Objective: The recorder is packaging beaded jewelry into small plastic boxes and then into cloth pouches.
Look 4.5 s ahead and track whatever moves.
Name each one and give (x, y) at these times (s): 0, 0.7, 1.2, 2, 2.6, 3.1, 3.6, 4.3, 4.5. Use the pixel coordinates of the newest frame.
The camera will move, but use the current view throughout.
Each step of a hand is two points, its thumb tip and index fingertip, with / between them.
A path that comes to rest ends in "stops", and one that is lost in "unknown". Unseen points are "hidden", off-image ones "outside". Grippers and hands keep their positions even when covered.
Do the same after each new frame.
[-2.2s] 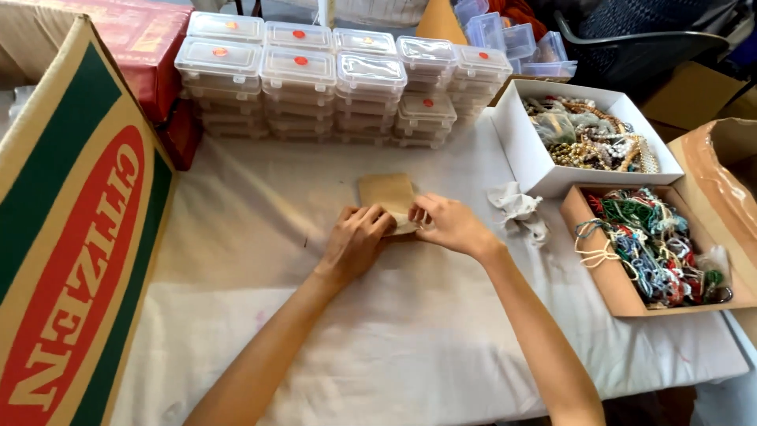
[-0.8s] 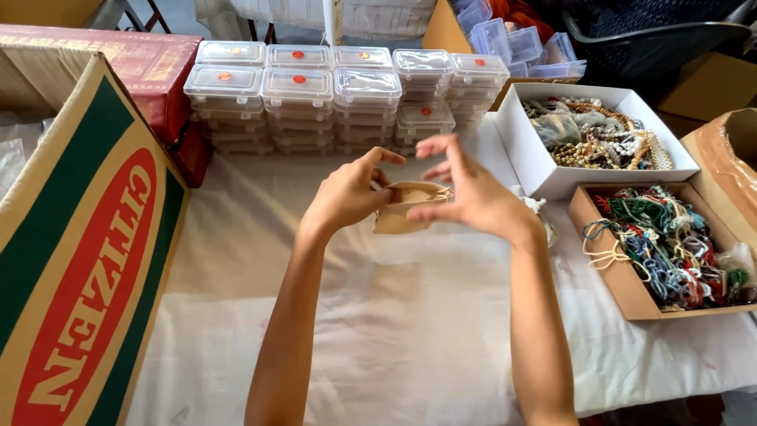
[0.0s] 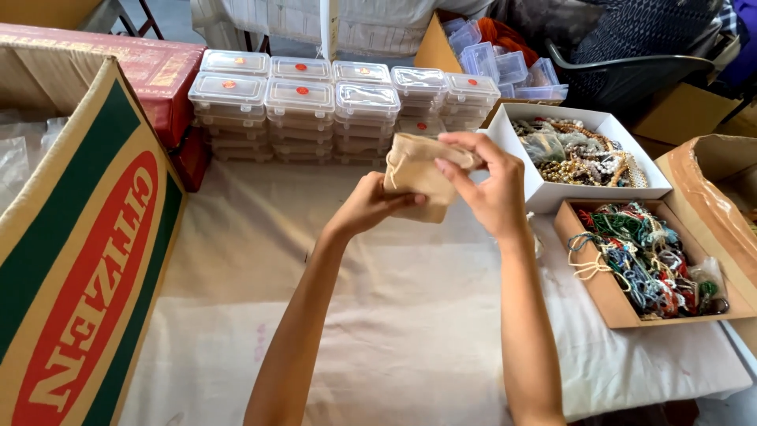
beige cloth drawstring pouch: (421, 175) (391, 228) (399, 220) (401, 221) (400, 221) (404, 224) (407, 238) stops
left hand: (421, 202)/(420, 195) (398, 235)/(399, 224) (395, 234)/(397, 230) (401, 235)/(400, 229) (389, 221)/(395, 222) (393, 229)/(396, 225) (402, 244)/(408, 226) (405, 235)/(400, 229) (406, 234)/(399, 223)
right hand: (441, 158)/(448, 137) (407, 239)/(406, 225) (415, 232)/(416, 227) (438, 219)/(420, 217) (435, 218)/(420, 226) (425, 231)/(423, 214) (432, 238)/(420, 229) (427, 227)/(419, 226) (428, 228)/(421, 228)

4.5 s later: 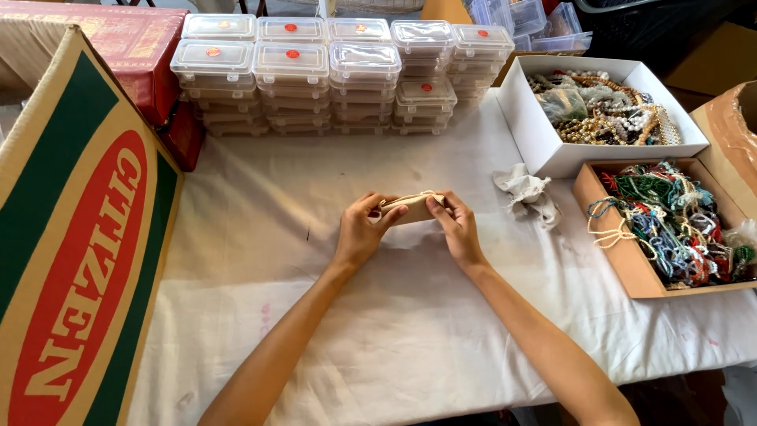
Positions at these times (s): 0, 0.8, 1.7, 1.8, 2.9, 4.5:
left hand: (406, 209)/(399, 197) (395, 202)/(386, 192) (403, 222)/(399, 196) (402, 216)/(395, 179) (394, 206)/(391, 191) (434, 273)/(459, 262)
right hand: (431, 200)/(423, 200) (430, 203)/(425, 192) (424, 219)/(418, 196) (426, 211)/(425, 186) (426, 203)/(439, 208) (549, 391)/(541, 381)

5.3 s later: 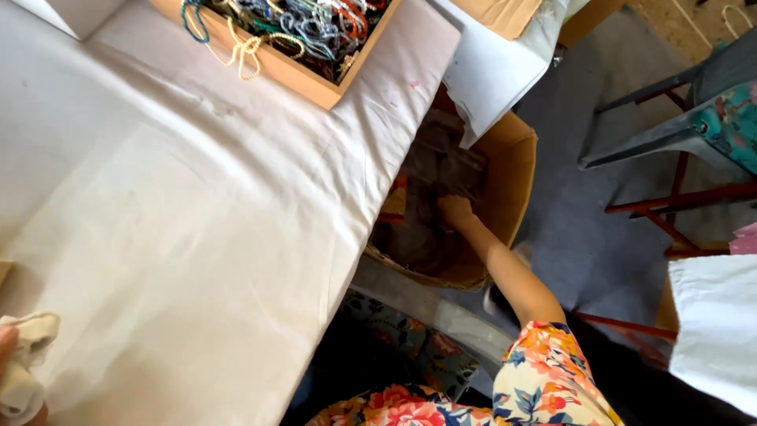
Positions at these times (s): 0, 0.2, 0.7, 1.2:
small clear hinged plastic box: hidden hidden (452, 217) (425, 380)
right hand: (439, 213)/(443, 210) (437, 218)/(437, 214) (453, 189)/(449, 184) (377, 315)/(365, 316)

